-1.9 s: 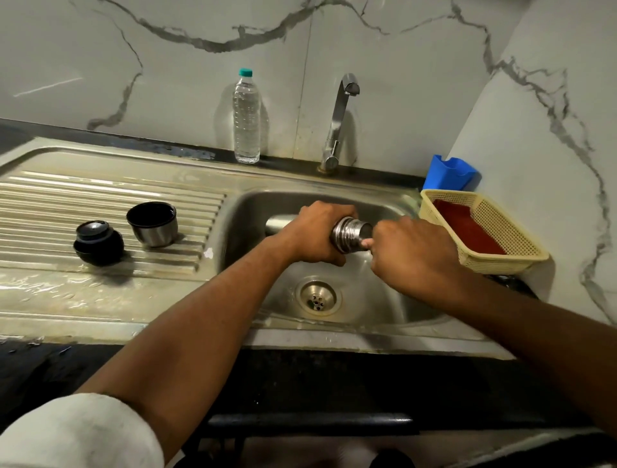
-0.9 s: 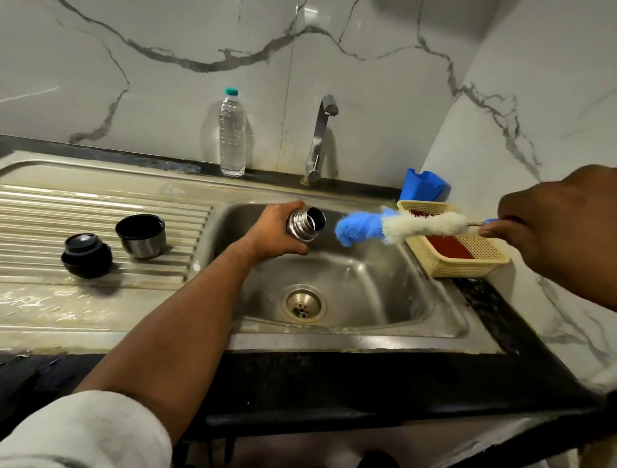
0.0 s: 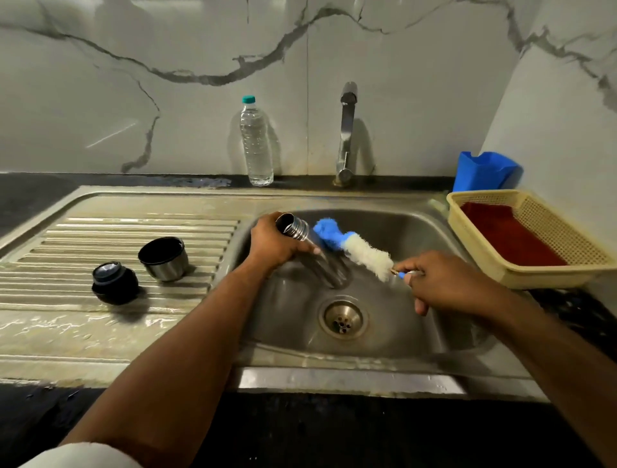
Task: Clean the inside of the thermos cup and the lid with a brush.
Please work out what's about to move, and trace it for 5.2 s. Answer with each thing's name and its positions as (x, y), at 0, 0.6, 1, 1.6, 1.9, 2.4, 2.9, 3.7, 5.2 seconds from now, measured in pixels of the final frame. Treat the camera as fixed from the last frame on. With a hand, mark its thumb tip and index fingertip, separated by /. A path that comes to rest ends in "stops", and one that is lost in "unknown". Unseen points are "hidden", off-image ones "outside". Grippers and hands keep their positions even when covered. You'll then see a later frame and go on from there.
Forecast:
blue and white bottle brush: (368, 255) (360, 259) (344, 254) (370, 262) (368, 260) (354, 253) (359, 257) (376, 259) (347, 256)
left hand: (322, 251)/(293, 224) (310, 251)/(285, 237) (301, 258)/(285, 237) (303, 256)/(287, 237) (304, 249)/(284, 229) (302, 250)/(286, 235) (296, 263)/(282, 235) (306, 240)/(285, 246) (289, 248)/(290, 249)
right hand: (408, 279)/(385, 275) (384, 279)/(385, 286) (375, 274)/(371, 283) (397, 278)/(385, 277) (400, 276)/(388, 274) (393, 273)/(379, 266) (396, 275)/(386, 275) (405, 273)/(393, 272) (388, 280)/(375, 272)

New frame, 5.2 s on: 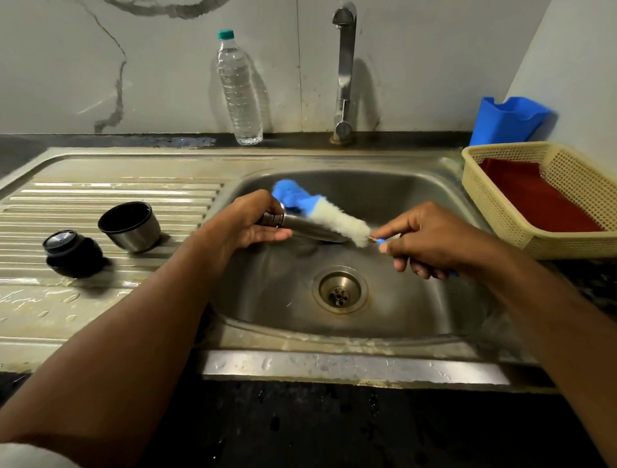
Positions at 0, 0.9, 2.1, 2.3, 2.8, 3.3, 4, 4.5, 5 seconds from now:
blue and white bottle brush: (341, 222) (380, 228) (334, 218) (378, 226) (384, 239) (374, 227) (380, 228) (345, 221) (365, 224)
left hand: (277, 214)/(280, 215) (282, 198)/(276, 210) (287, 204)/(281, 213) (283, 198)/(277, 206) (281, 221)/(281, 211) (285, 220)/(283, 217) (281, 199)/(278, 212) (281, 215)/(280, 216) (285, 200)/(278, 213)
right hand: (388, 248)/(373, 240) (413, 247)/(398, 246) (379, 248)/(364, 235) (414, 249)/(396, 245) (415, 253)/(404, 261) (409, 247)/(392, 245) (413, 246)/(398, 247) (388, 247)/(374, 236) (407, 247)/(389, 245)

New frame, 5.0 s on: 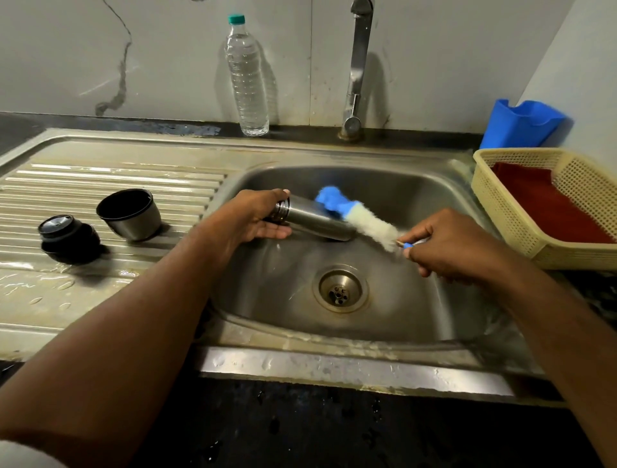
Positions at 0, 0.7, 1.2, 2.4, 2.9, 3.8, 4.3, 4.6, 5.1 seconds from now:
stainless steel thermos flask: (312, 218) (313, 221) (314, 219) (311, 215) (311, 216) (286, 219) (284, 227) stops
blue and white bottle brush: (371, 224) (356, 221) (390, 233) (388, 238) (355, 214) (352, 165) (349, 180) (335, 188) (343, 183)
left hand: (290, 195)/(282, 208) (296, 199)/(287, 209) (292, 193)/(280, 208) (296, 190)/(281, 206) (305, 202)/(281, 205) (318, 178)/(304, 180) (317, 202)/(299, 178) (316, 206)/(296, 186) (312, 212)/(291, 191)
right hand: (413, 250)/(395, 247) (399, 249)/(387, 240) (422, 253)/(406, 253) (417, 255)/(404, 259) (394, 245)/(380, 232) (401, 199)/(397, 173) (392, 211)/(388, 194) (385, 218)/(381, 199) (390, 210)/(386, 195)

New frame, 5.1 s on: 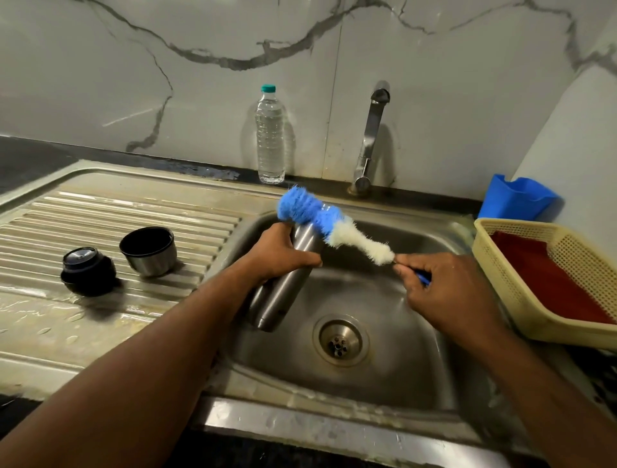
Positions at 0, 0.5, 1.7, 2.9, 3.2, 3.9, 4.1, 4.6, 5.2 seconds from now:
blue and white bottle brush: (354, 238) (355, 236) (363, 232) (357, 237) (370, 227) (360, 236) (366, 232) (357, 233) (353, 239)
right hand: (397, 269)/(393, 253) (392, 267)/(389, 254) (399, 264)/(394, 263) (406, 262)/(401, 264) (409, 260)/(403, 259) (406, 263)/(402, 265) (408, 261)/(400, 257) (405, 260)/(401, 246) (401, 263)/(396, 253)

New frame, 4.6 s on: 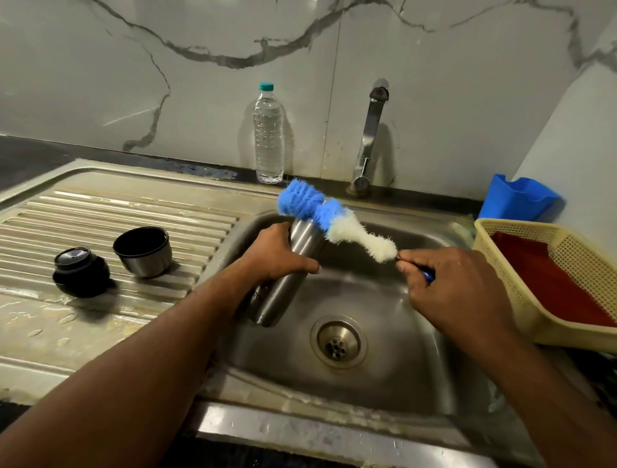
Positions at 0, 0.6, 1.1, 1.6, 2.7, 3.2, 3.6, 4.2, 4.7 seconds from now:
blue and white bottle brush: (355, 234) (351, 239) (356, 231) (358, 229) (368, 224) (363, 231) (360, 231) (350, 241) (366, 231)
left hand: (319, 267)/(298, 232) (320, 264)/(300, 241) (317, 266)/(297, 241) (316, 257)/(304, 243) (318, 259)/(300, 241) (322, 265)/(300, 240) (320, 267)/(299, 238) (319, 263)/(304, 241) (316, 268)/(297, 238)
right hand: (404, 261)/(400, 247) (400, 264)/(394, 254) (400, 264)/(393, 251) (397, 265)/(390, 261) (403, 265)/(393, 261) (401, 268)/(390, 267) (397, 270)/(388, 266) (397, 273)/(389, 276) (402, 269)/(394, 269)

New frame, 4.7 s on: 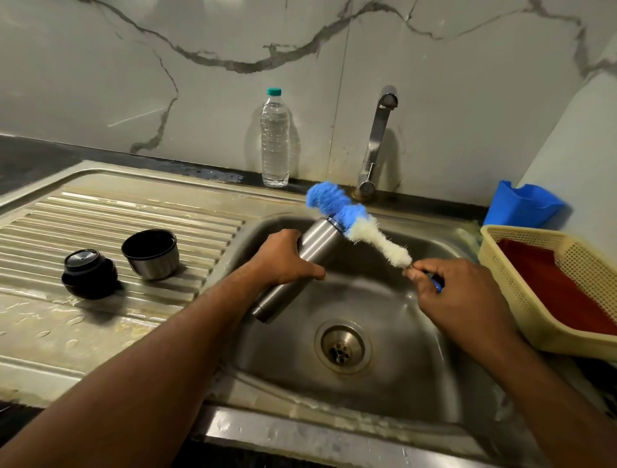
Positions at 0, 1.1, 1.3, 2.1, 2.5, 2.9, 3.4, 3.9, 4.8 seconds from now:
stainless steel thermos flask: (299, 267) (301, 268) (302, 267) (306, 263) (313, 264) (295, 262) (296, 240) stops
blue and white bottle brush: (373, 236) (356, 244) (354, 249) (382, 230) (377, 240) (357, 261) (360, 241) (343, 257) (354, 249)
left hand: (322, 272)/(303, 241) (322, 272)/(306, 243) (321, 272)/(306, 241) (336, 267)/(315, 232) (333, 243)/(324, 259) (298, 226)/(314, 246) (297, 222)/(307, 239) (298, 222)/(310, 243) (299, 218)/(312, 242)
right hand: (409, 274)/(401, 275) (402, 275)/(395, 273) (402, 278)/(393, 276) (420, 269)/(409, 269) (416, 271)/(409, 277) (411, 286)/(408, 299) (402, 279)/(400, 290) (391, 285)/(398, 298) (401, 282)/(411, 297)

